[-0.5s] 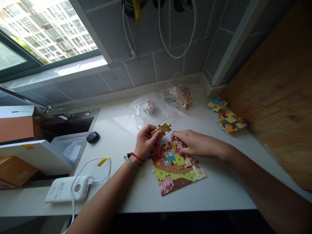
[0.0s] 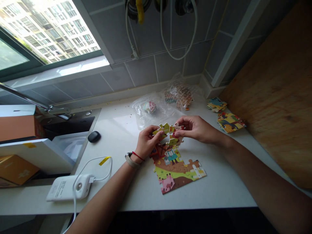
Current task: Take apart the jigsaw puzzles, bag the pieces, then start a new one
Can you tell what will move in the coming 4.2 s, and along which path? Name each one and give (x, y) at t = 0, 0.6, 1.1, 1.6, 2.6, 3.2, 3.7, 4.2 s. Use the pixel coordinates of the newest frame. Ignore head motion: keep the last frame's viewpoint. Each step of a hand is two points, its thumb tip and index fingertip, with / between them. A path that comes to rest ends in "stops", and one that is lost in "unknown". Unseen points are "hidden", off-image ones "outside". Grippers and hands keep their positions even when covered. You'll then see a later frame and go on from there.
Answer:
handful of farm puzzle pieces: (162, 129) (166, 137) (166, 137) (165, 133) (169, 125) (168, 128) (169, 129) (170, 130)
left hand: (163, 131)/(161, 132) (171, 141)/(168, 138) (169, 140)/(165, 142) (168, 138)/(166, 130) (163, 130)/(159, 124) (165, 134)/(167, 129) (166, 137)/(164, 129) (156, 159)/(154, 138)
right hand: (174, 135)/(175, 130) (167, 131)/(174, 128) (168, 129)/(172, 131) (171, 130)/(175, 130) (172, 123)/(174, 117) (168, 127)/(171, 123) (166, 129)/(169, 126) (166, 130)/(169, 128)

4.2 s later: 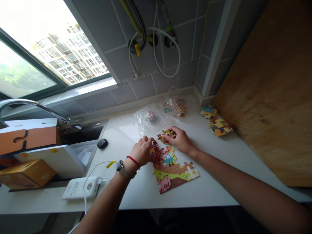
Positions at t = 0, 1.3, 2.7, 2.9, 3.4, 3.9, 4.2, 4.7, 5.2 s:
partly assembled farm jigsaw puzzle: (172, 170) (172, 170) (173, 171) (173, 167) (167, 156) (165, 154) (164, 154) (163, 152) (164, 151)
left hand: (155, 162)/(154, 143) (155, 161)/(156, 149) (162, 154)/(161, 155) (163, 153)/(162, 155) (155, 146)/(154, 147) (153, 143)/(151, 145) (154, 143)/(152, 145) (156, 142)/(153, 144) (157, 149)/(153, 150)
right hand: (163, 135)/(165, 133) (163, 135)/(166, 132) (162, 136)/(165, 133) (163, 136)/(165, 134) (164, 137)/(166, 134) (164, 141)/(159, 132) (165, 150)/(158, 136) (165, 145)/(160, 135) (165, 141)/(163, 133)

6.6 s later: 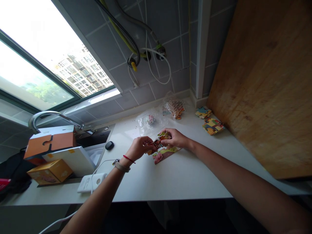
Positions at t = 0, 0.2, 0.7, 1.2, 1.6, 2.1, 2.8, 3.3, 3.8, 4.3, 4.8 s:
handful of farm puzzle pieces: (162, 137) (162, 138) (163, 138) (162, 138) (161, 137) (162, 138) (159, 139) (160, 139) (165, 131) stops
partly assembled farm jigsaw puzzle: (162, 153) (163, 153) (163, 153) (163, 153) (166, 155) (166, 155) (166, 155) (166, 155) (168, 153) (169, 154) (165, 157)
left hand: (155, 147)/(152, 145) (155, 147)/(152, 146) (157, 153)/(152, 150) (157, 151)/(153, 151) (156, 150)/(152, 149) (156, 150)/(153, 149) (157, 148)/(153, 147) (161, 142)/(155, 137) (160, 164)/(159, 156) (164, 159)/(162, 154) (164, 158)/(159, 162)
right hand: (160, 143)/(160, 136) (160, 145)/(161, 138) (161, 146)/(162, 141) (161, 142)/(161, 138) (159, 142)/(161, 137) (160, 143)/(161, 138) (159, 140)/(160, 136) (157, 141)/(156, 138) (163, 128)/(165, 126) stops

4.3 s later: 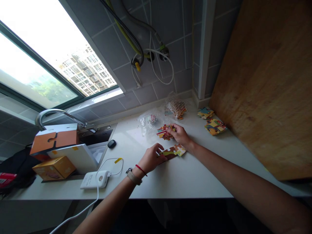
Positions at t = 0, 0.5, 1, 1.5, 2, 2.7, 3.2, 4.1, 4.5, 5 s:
handful of farm puzzle pieces: (165, 132) (166, 132) (168, 129) (169, 129) (169, 129) (164, 133) (162, 134) (163, 135) (160, 136) (160, 138)
partly assembled farm jigsaw puzzle: (171, 153) (167, 156) (184, 152) (185, 151) (175, 148) hidden hidden hidden hidden hidden
left hand: (165, 158)/(164, 153) (166, 157)/(161, 160) (182, 154)/(180, 151) (182, 154)/(181, 151) (175, 150)/(171, 150) (161, 138)/(158, 137) (160, 138)/(157, 138) (160, 137)/(157, 137) (162, 140)/(158, 140) (164, 141)/(157, 132)
right hand: (165, 128)/(166, 127) (165, 127)/(167, 127) (168, 125)/(170, 125) (169, 125)/(170, 124) (169, 124)/(170, 124) (164, 131)/(165, 128) (163, 132)/(164, 129) (162, 136)/(163, 130) (161, 139)/(159, 132) (164, 143)/(157, 133)

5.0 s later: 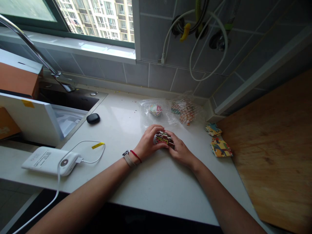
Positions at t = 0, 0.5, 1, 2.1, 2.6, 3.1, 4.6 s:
handful of farm puzzle pieces: (164, 138) (165, 139) (164, 138) (163, 139) (163, 139) (164, 139) (159, 120)
left hand: (169, 145)/(166, 132) (169, 145)/(167, 135) (167, 144)/(167, 133) (169, 147)/(167, 135) (168, 148)/(163, 138) (165, 148)/(162, 134) (146, 127)/(146, 106)
right hand: (165, 145)/(162, 131) (166, 145)/(164, 129) (165, 142)/(167, 125) (164, 135)/(163, 128) (166, 136)/(165, 133) (162, 144)/(163, 136) (161, 117)/(163, 111)

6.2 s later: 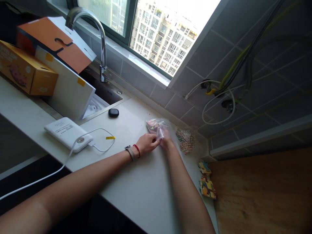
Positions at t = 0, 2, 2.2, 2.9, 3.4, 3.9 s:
handful of farm puzzle pieces: (155, 125) (140, 106) stops
clear plastic bag with a few pieces: (159, 129) (145, 106) (146, 106) (148, 110) stops
left hand: (158, 140)/(155, 144) (144, 173)/(160, 177) (144, 173)/(160, 179) (163, 140)/(163, 143) (157, 132)/(160, 135) (157, 134)/(159, 136)
right hand: (157, 124)/(156, 123) (142, 111)/(147, 108) (143, 111)/(147, 108) (166, 116)/(167, 118) (186, 135)/(180, 134) (197, 182)/(211, 178)

